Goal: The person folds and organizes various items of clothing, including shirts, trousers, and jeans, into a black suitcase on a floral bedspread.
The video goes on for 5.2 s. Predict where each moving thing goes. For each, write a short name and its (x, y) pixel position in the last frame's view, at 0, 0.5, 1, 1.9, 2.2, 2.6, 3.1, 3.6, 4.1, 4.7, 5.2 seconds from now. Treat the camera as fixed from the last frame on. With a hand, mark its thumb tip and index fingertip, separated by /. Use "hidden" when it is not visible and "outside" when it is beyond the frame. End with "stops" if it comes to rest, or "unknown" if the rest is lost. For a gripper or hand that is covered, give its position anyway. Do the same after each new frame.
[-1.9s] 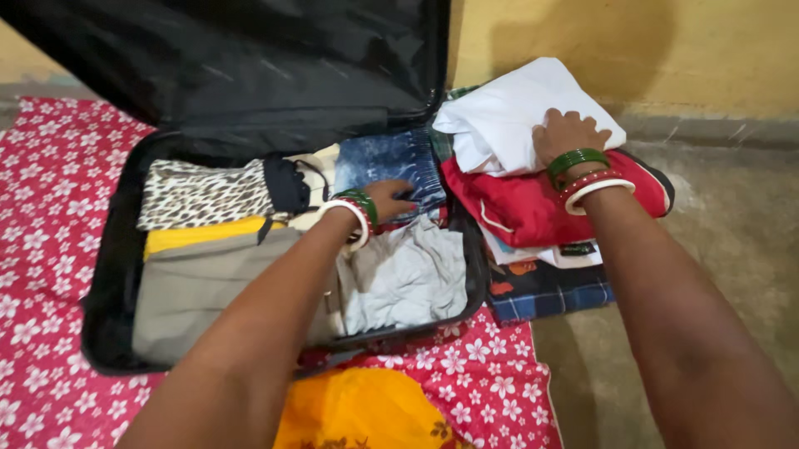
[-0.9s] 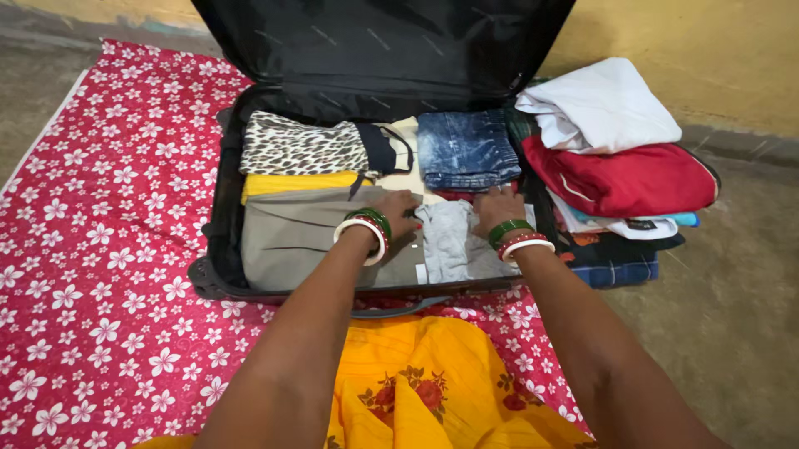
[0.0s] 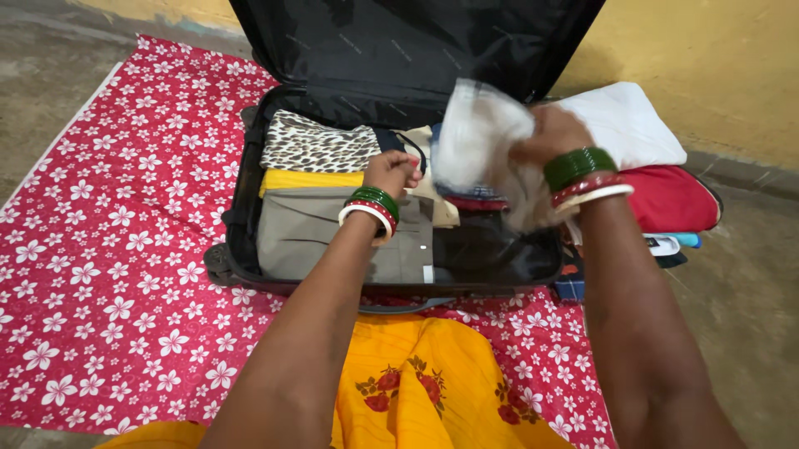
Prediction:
light grey printed T-shirt: (493, 150) (390, 175) (391, 172) (423, 155) (426, 171) (426, 176) (428, 177) (451, 160) (474, 144) (463, 156) (453, 170)
left hand: (411, 166)/(419, 162) (363, 164)/(382, 169) (385, 188)/(380, 188) (345, 135)/(347, 130) (402, 151)/(391, 94) (424, 136)/(418, 129) (434, 107)/(429, 101) (400, 144)/(382, 125) (350, 127)/(341, 121) (371, 111)/(348, 122) (427, 132)/(418, 111)
right hand: (514, 156)/(526, 134) (398, 192)/(404, 182) (395, 211)/(402, 185) (506, 108)/(499, 124) (460, 128)/(454, 133) (435, 132)/(448, 134) (451, 162)/(447, 145) (507, 146)/(519, 133) (550, 131)/(563, 110) (541, 128)/(549, 92) (478, 140)/(477, 137)

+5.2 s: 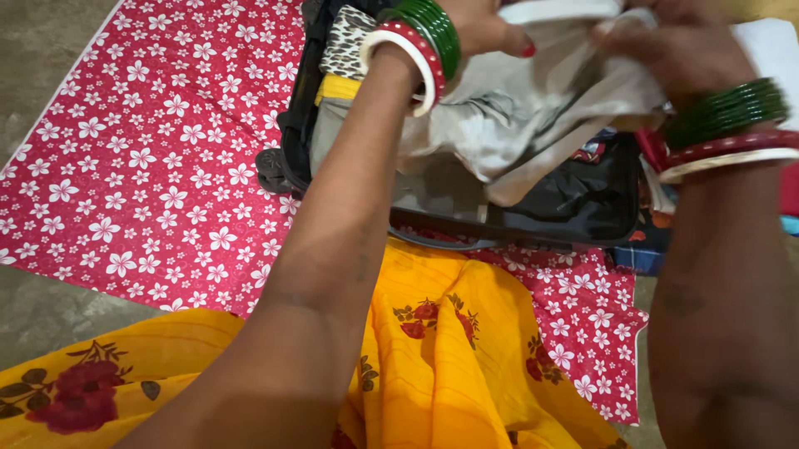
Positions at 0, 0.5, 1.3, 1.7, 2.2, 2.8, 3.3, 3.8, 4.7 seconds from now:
light grey printed T-shirt: (543, 100) (585, 74) (500, 118) (543, 98) (578, 87) (528, 81) (536, 83) (564, 20) (461, 121)
right hand: (589, 63)/(587, 60) (640, 20)/(649, 13) (542, 28)/(540, 9) (611, 18)/outside (742, 24)/outside (671, 23)/(662, 16) (705, 17)/outside outside (542, 198)/(533, 189)

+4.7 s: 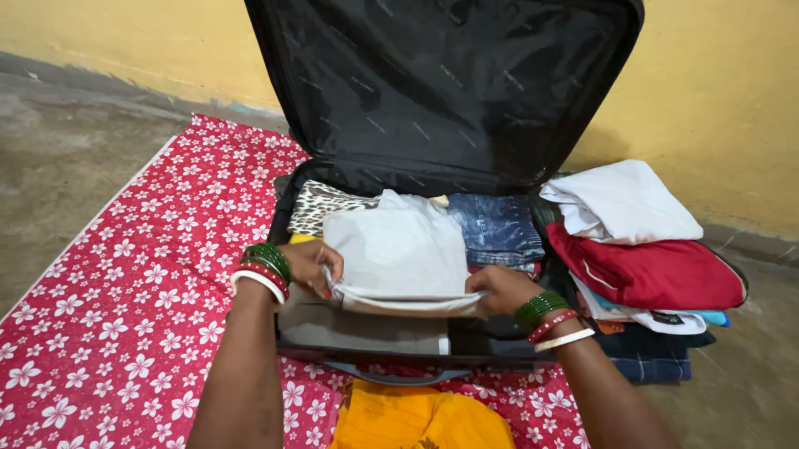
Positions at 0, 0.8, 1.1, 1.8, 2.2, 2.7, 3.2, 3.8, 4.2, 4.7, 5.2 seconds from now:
light grey printed T-shirt: (399, 253) (394, 285) (398, 276) (392, 252) (397, 286) (396, 294) (392, 283) (387, 262) (395, 269) (426, 252) (427, 258)
left hand: (325, 295)/(333, 284) (355, 248)/(346, 250) (384, 211)/(372, 198) (394, 188)/(385, 181) (385, 268)/(390, 258) (373, 258)/(369, 246) (342, 243)/(335, 227) (332, 235)/(318, 216) (338, 249)/(323, 252) (429, 229)/(431, 216) (419, 222)/(433, 211)
right hand: (483, 308)/(474, 301) (444, 243)/(452, 253) (432, 196)/(442, 187) (424, 191)/(422, 181) (450, 269)/(438, 261) (445, 248)/(446, 240) (436, 258)/(434, 245) (411, 244)/(419, 209) (458, 234)/(461, 220) (456, 233)/(441, 236) (442, 259)/(441, 256)

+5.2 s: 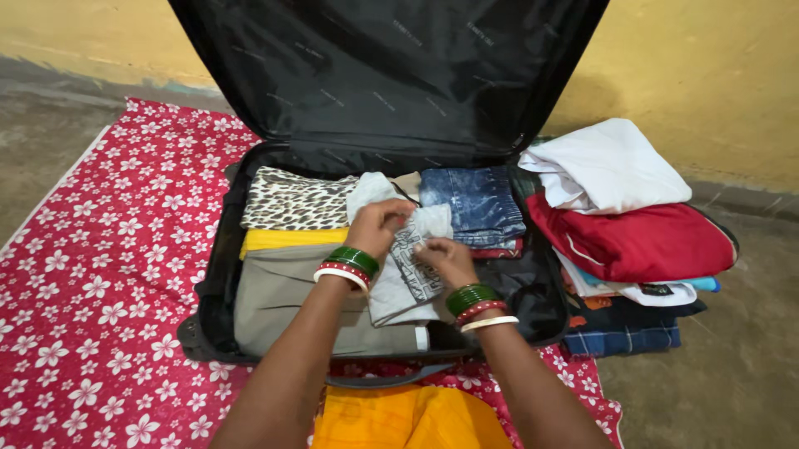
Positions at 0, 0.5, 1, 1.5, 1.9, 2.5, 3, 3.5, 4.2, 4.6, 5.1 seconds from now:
light grey printed T-shirt: (402, 256) (407, 246) (423, 253) (418, 262) (424, 263) (450, 217) (644, 146) (615, 209) (635, 234) stops
left hand: (391, 217)/(406, 203) (377, 194)/(374, 187) (438, 209)/(436, 193) (436, 227)/(411, 216) (434, 231)/(419, 204) (465, 194)/(456, 164) (567, 131)/(563, 123) (591, 210)/(570, 193) (615, 226)/(614, 186) (499, 237)/(507, 192) (360, 189)/(355, 159)
right hand: (420, 253)/(419, 249) (421, 266)/(417, 254) (441, 283)/(440, 272) (439, 278)/(455, 264) (438, 276)/(457, 260) (453, 246)/(447, 229) (700, 142)/(692, 121) (641, 191)/(657, 175) (625, 189)/(636, 165) (611, 188)/(619, 170) (470, 232)/(470, 213)

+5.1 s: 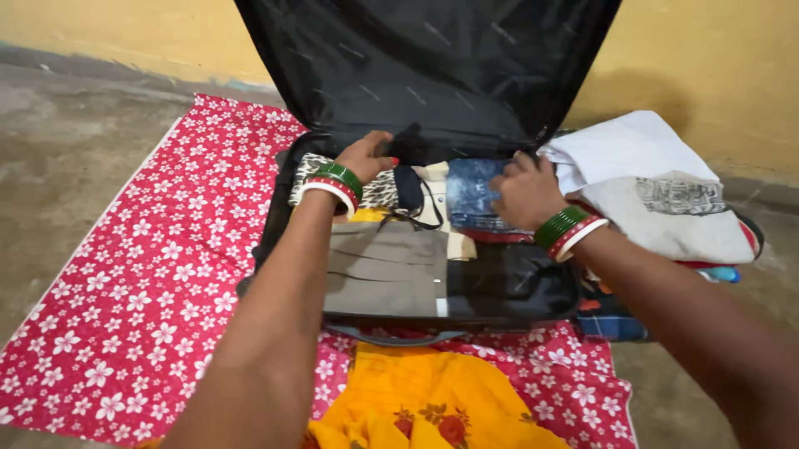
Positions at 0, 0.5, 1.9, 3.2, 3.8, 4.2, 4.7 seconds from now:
khaki-grey trousers: (368, 268) (368, 268) (411, 186) (442, 238) (437, 232) (435, 233) (425, 226)
left hand: (395, 165)/(390, 137) (336, 197)/(326, 190) (354, 149)/(343, 156) (376, 226)/(370, 227) (387, 231)/(371, 231) (391, 225)/(369, 222) (364, 206)/(358, 195)
right hand: (495, 207)/(496, 190) (438, 254)/(454, 248) (460, 181)/(458, 158) (404, 303)/(407, 301) (486, 243)/(496, 251) (453, 244)/(466, 231) (456, 206)/(455, 199)

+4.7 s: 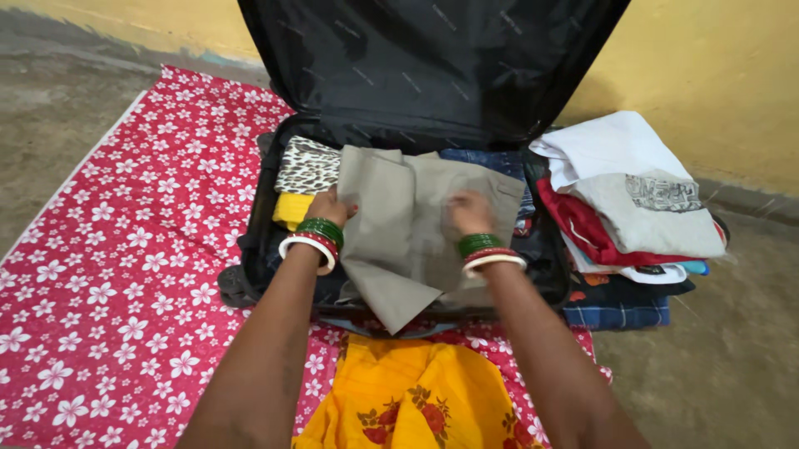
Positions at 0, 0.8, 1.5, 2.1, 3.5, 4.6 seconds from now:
khaki-grey trousers: (418, 231) (436, 235) (407, 233) (416, 236) (447, 233) (472, 232)
left hand: (355, 209)/(348, 197) (365, 211)/(369, 185) (290, 205)/(272, 189) (318, 206)/(307, 176) (393, 240)/(365, 222) (437, 220)/(431, 203)
right hand: (450, 211)/(448, 203) (503, 234)/(510, 213) (411, 237)/(416, 197) (364, 221)/(367, 210) (400, 269)/(414, 266) (496, 235)/(500, 226)

